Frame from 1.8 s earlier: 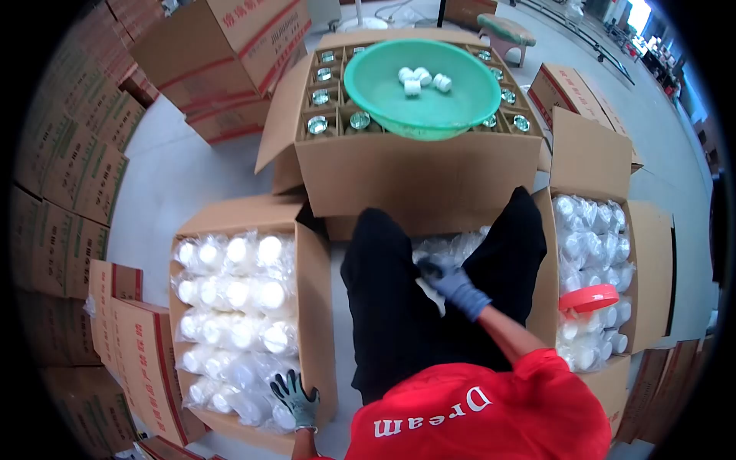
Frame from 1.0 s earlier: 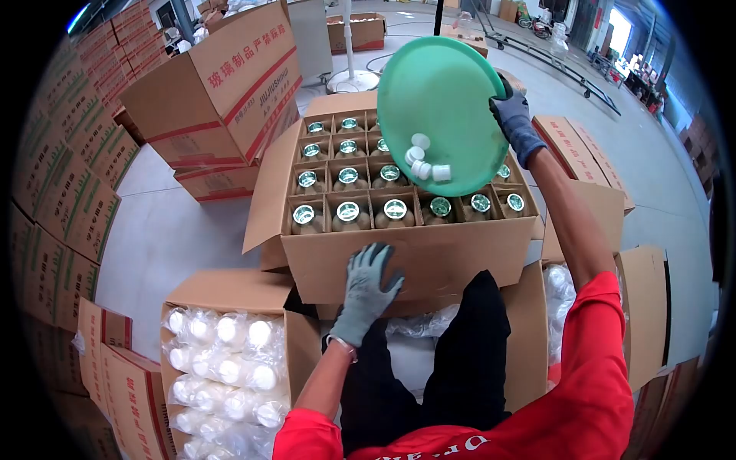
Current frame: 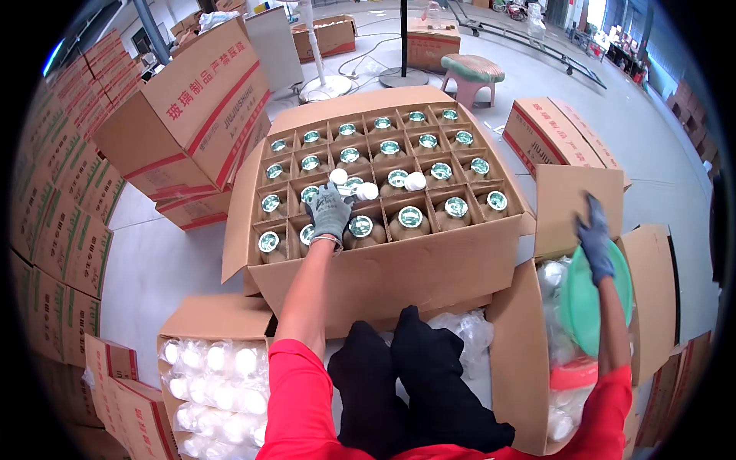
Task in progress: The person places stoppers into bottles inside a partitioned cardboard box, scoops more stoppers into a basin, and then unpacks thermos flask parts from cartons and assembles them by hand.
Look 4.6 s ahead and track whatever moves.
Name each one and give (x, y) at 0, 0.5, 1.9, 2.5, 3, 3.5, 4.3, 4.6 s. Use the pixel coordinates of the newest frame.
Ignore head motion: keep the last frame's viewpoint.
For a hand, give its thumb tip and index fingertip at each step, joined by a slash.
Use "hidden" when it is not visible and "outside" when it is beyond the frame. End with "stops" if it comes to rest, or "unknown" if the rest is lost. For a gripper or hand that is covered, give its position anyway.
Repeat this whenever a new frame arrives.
green plastic basin: (593, 299) (593, 299) (593, 299) (593, 299) (593, 299) (593, 299) (614, 294) (647, 293)
white stopper: (366, 207) (363, 216) (360, 226) stops
white stopper: (415, 181) (410, 194) (410, 216) stops
white stopper: (338, 177) (338, 177) (339, 177) (347, 182) (353, 186) stops
white stopper: (367, 191) (367, 191) (392, 177) stops
left hand: (354, 201)/(334, 188) (361, 226)/(359, 201) (344, 182)/(336, 162) (372, 188)/(358, 175) (384, 307)/(387, 283) (422, 385)/(417, 382) (426, 380)/(435, 368) (342, 385)/(345, 378)
right hand: (579, 216)/(588, 194) (409, 202)/(406, 184) (388, 187)/(394, 161) (385, 186)/(393, 163) (489, 361)/(493, 351) (496, 328)/(494, 301) (592, 337)/(580, 332) (614, 372)/(607, 370)

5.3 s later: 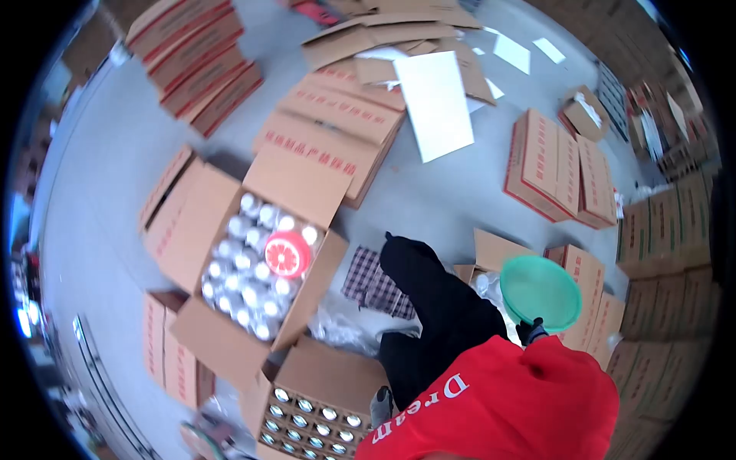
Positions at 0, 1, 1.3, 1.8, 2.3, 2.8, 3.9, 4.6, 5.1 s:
green plastic basin: (541, 294) (542, 128) (560, 91) (571, 67) (576, 58) (587, 84) (595, 105) (579, 115) (583, 106)
left hand: (387, 391)/(388, 393) (513, 107)/(510, 108) (550, 64)/(547, 67) (563, 53)/(561, 61) (574, 42)/(572, 47) (584, 71)/(583, 71) (595, 94)/(597, 97) (581, 100)/(579, 102) (586, 93)/(585, 95)
right hand: (531, 317)/(520, 314) (559, 157)/(556, 162) (572, 117)/(567, 122) (578, 75)/(576, 79) (580, 60)/(577, 63) (593, 95)/(591, 94) (598, 106)/(597, 107) (591, 111)/(590, 111) (593, 105)/(594, 109)

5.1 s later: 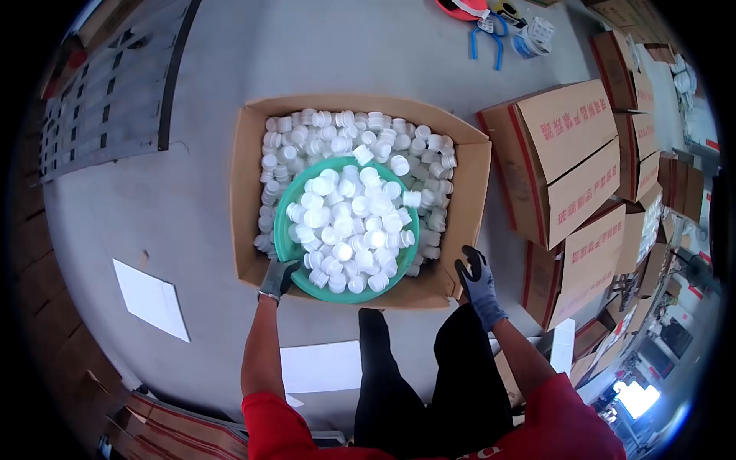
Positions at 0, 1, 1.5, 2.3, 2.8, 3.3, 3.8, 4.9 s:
green plastic basin: (346, 229) (512, 376) (600, 393) (648, 327) (664, 302) (663, 265) (664, 262) (619, 313)
left hand: (300, 261)/(302, 254) (478, 407)/(479, 390) (586, 407)/(585, 399) (647, 331)/(648, 329) (667, 309)/(666, 306) (668, 261)/(666, 260) (670, 258)/(668, 257) (618, 281)/(616, 279)
right hand: (459, 263)/(466, 247) (565, 392)/(572, 383) (604, 431)/(609, 428) (651, 350)/(651, 351) (664, 321)/(664, 322) (666, 285)/(663, 288) (665, 280)/(663, 283) (627, 318)/(624, 320)

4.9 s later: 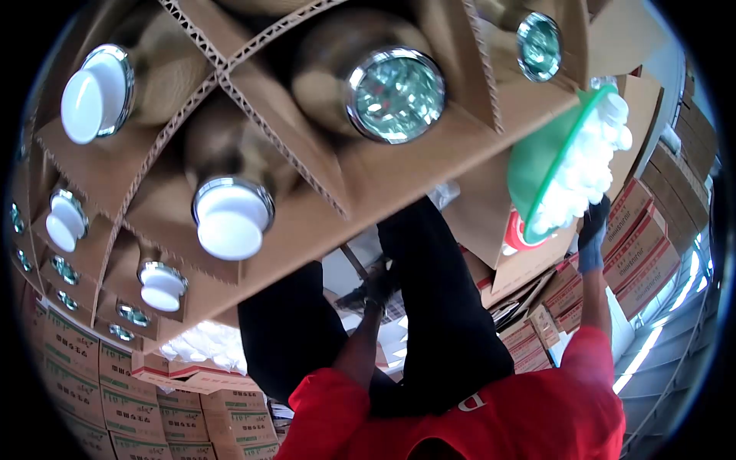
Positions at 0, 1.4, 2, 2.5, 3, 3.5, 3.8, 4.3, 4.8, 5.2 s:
green plastic basin: (563, 163) (575, 151) stops
white stopper: hidden hidden (67, 374) (60, 328) (58, 290) stops
white stopper: hidden hidden (665, 217) outside outside stops
white stopper: hidden hidden hidden hidden outside (422, 87) stops
white stopper: hidden hidden hidden hidden hidden hidden hidden (579, 60) (559, 47) (563, 48)
white stopper: hidden hidden hidden hidden (104, 374) hidden hidden hidden hidden (138, 339)
left hand: (393, 271)/(388, 260) (558, 164)/(571, 156) unknown
right hand: (600, 202)/(599, 189) (587, 198)/(614, 183) (618, 222)/(697, 178) unknown

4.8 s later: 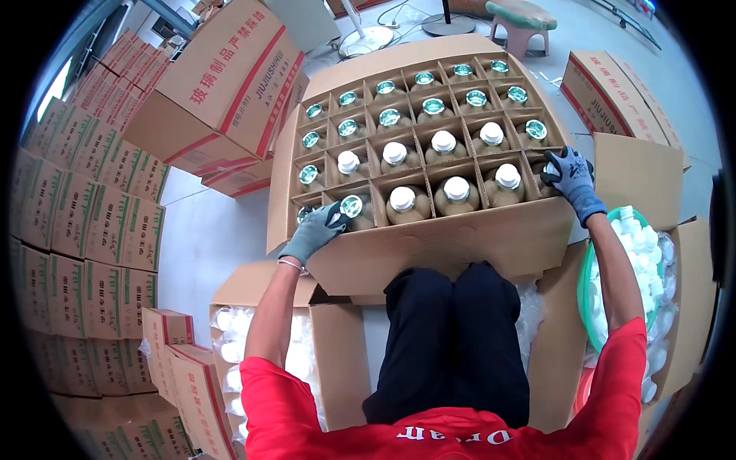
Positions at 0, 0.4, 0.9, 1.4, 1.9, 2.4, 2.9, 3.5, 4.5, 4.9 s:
green plastic basin: (619, 279) (619, 279) (619, 282) (615, 278) (515, 160) (539, 188) (627, 277) (646, 295) stops
white stopper: hidden hidden hidden hidden hidden (363, 206) (363, 206) hidden (308, 209) (308, 213)
white stopper: hidden hidden hidden hidden hidden hidden hidden (489, 129) (539, 122) (531, 127)
left hand: (345, 225)/(339, 201) (364, 208)/(349, 186) (555, 251)/(557, 213) (591, 278)/(586, 260) (413, 192)/(415, 178) (452, 238)/(430, 207) (598, 298)/(588, 272) (384, 207)/(388, 191) (322, 215)/(309, 196) (342, 178)/(332, 171)
right hand: (551, 178)/(550, 153) (532, 157)/(546, 156) (646, 272)/(670, 253) (678, 274)/(676, 265) (561, 65)/(574, 83) (582, 93)/(591, 103) (683, 269)/(678, 266) (487, 136)/(485, 108) (534, 127)/(544, 108) (527, 142)/(541, 111)

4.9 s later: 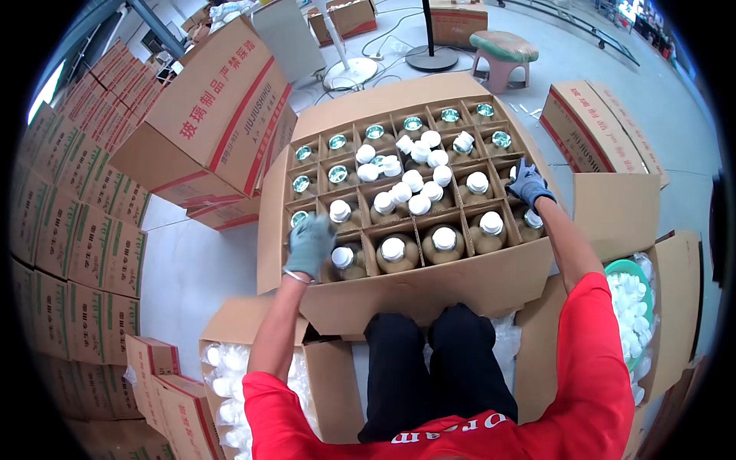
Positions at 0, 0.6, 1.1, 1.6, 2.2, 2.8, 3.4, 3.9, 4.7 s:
white stopper: hidden (439, 173) (473, 152) (498, 136) stops
white stopper: (366, 154) (366, 154) (366, 154) (336, 135) hidden hidden (338, 139) stops
white stopper: (421, 152) (421, 152) (421, 152) (421, 152) (421, 152) (421, 152) (409, 120) stops
white stopper: (368, 172) (368, 172) (368, 172) (368, 172) (368, 172) (368, 172) (368, 172) (368, 172) (297, 152)
white stopper: (430, 139) (430, 139) (430, 139) (430, 139) (430, 139) (430, 139) (430, 139) (430, 139) (482, 107)
left hand: (336, 230)/(327, 222) (304, 224)/(293, 213) (311, 203)/(304, 199) (348, 140)/(336, 132) (351, 140)/(337, 130) (357, 136)/(348, 124) (384, 126)/(378, 121) (390, 138)/(383, 119) (307, 146)/(292, 148)
right hand: (510, 187)/(524, 156) (443, 192)/(441, 160) (488, 142)/(493, 128) (460, 156)/(451, 140) (434, 118)/(442, 109) (438, 143)/(424, 126) (409, 120)/(408, 115) (395, 115)/(406, 113) (479, 106)/(489, 98)

